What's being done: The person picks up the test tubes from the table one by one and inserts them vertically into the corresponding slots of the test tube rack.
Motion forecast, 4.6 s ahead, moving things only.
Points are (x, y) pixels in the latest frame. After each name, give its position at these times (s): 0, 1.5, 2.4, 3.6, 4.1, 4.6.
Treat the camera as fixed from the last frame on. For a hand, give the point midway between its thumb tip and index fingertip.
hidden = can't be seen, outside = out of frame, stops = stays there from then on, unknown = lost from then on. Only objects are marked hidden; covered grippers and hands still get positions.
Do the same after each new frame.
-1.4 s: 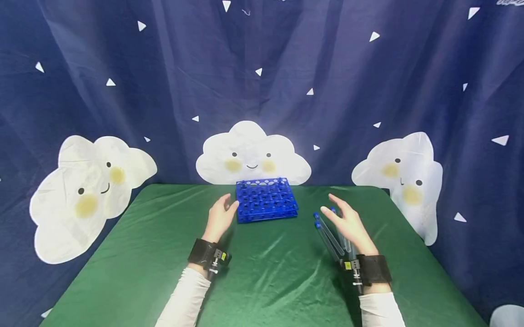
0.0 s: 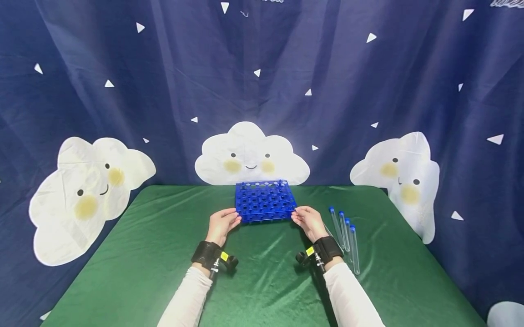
blue plastic test tube rack: (265, 202) (279, 230) (280, 234) stops
clear test tube with blue cap: (327, 241) (327, 241) (327, 241) (327, 241) (330, 237) (334, 233)
left hand: (236, 213) (243, 245) (244, 252) stops
right hand: (296, 210) (316, 253) (315, 257) (322, 234) (322, 232) (334, 224)

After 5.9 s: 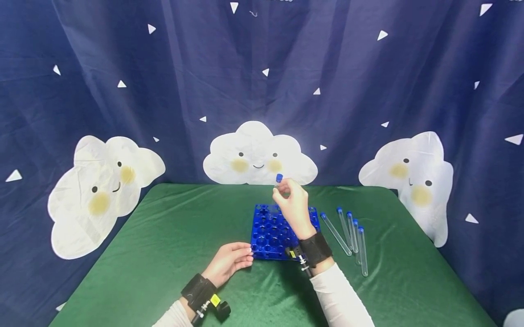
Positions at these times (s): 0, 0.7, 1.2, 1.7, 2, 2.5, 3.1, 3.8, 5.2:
clear test tube with blue cap: (276, 198) (260, 209) (259, 215) stops
clear test tube with blue cap: (337, 234) (337, 234) (337, 234) (337, 234) (337, 234) (337, 234) (337, 234) (335, 233) (327, 202)
right hand: (276, 188) (258, 199) (255, 205) (255, 206) (260, 201) (294, 193) (325, 200) (333, 228) (328, 194)

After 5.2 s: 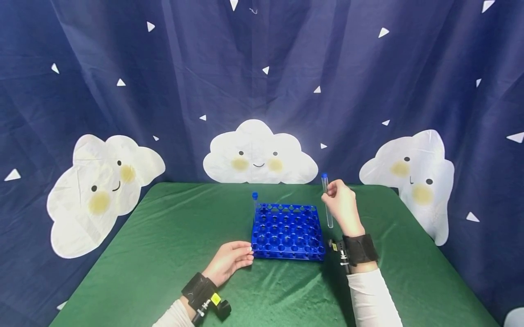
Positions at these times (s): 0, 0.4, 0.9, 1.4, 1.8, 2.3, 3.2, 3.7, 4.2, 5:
clear test tube with blue cap: (327, 201) (308, 197) (281, 202) (272, 207) (270, 213) stops
right hand: (329, 193) (310, 191) (283, 198) (273, 203) (271, 208) (271, 210) (282, 206) (309, 206) (335, 209) (341, 219)

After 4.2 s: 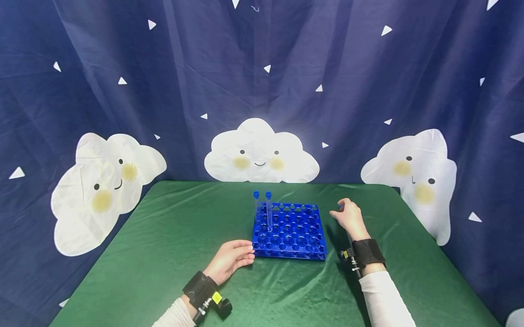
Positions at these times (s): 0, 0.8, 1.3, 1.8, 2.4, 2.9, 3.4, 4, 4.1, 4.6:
clear test tube with blue cap: (346, 227) (344, 228) (341, 225) (340, 215) (326, 202) (299, 200) (286, 204) (283, 212) stops
right hand: (336, 209) (343, 219) (341, 217) (341, 204) (327, 193) (301, 193) (288, 199) (284, 207) stops

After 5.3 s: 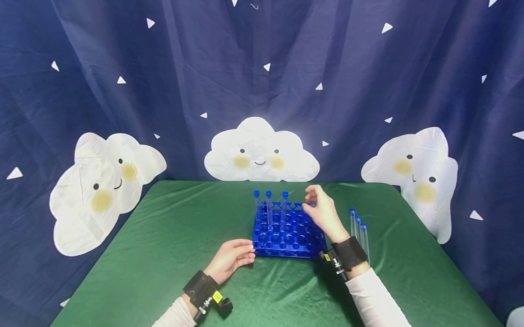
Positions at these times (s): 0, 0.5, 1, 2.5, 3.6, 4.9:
clear test tube with blue cap: (354, 230) hidden hidden (351, 228) (339, 203) (298, 208)
right hand: (306, 199) (336, 198) (349, 212) (352, 219) (344, 189) (300, 200)

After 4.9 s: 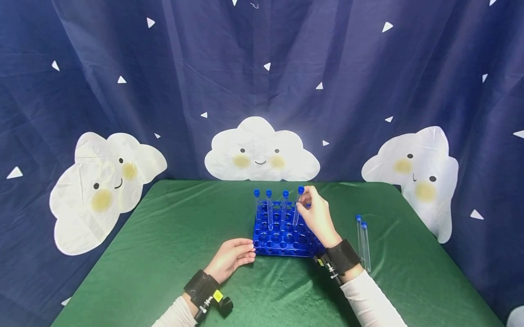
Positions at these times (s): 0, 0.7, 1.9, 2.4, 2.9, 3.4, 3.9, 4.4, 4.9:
clear test tube with blue cap: (360, 239) (360, 239) (360, 239) (360, 239) (358, 238) (356, 237) (350, 223) (340, 203) (316, 203)
right hand: (301, 199) (298, 202) (350, 201) (356, 220) (357, 226) (356, 223) (353, 207) (345, 189) (321, 192)

